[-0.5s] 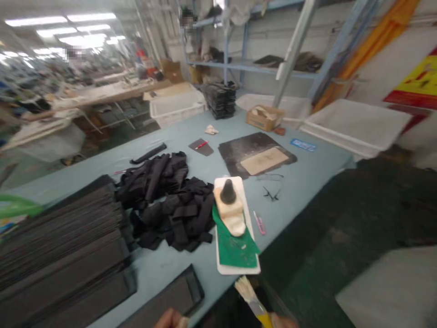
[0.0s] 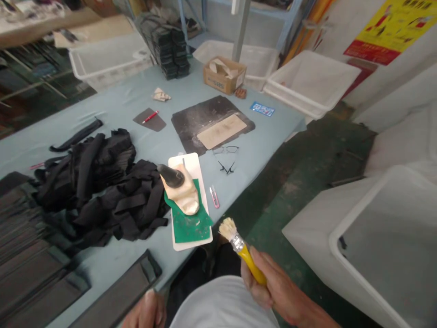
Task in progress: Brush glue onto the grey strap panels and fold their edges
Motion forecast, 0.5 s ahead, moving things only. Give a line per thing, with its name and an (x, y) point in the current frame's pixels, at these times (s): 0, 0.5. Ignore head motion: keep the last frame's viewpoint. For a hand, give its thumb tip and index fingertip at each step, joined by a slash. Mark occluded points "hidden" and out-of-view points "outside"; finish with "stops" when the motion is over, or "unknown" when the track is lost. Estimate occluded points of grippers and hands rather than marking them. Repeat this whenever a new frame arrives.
right hand: (250, 245)/(245, 283) (246, 243)/(235, 273)

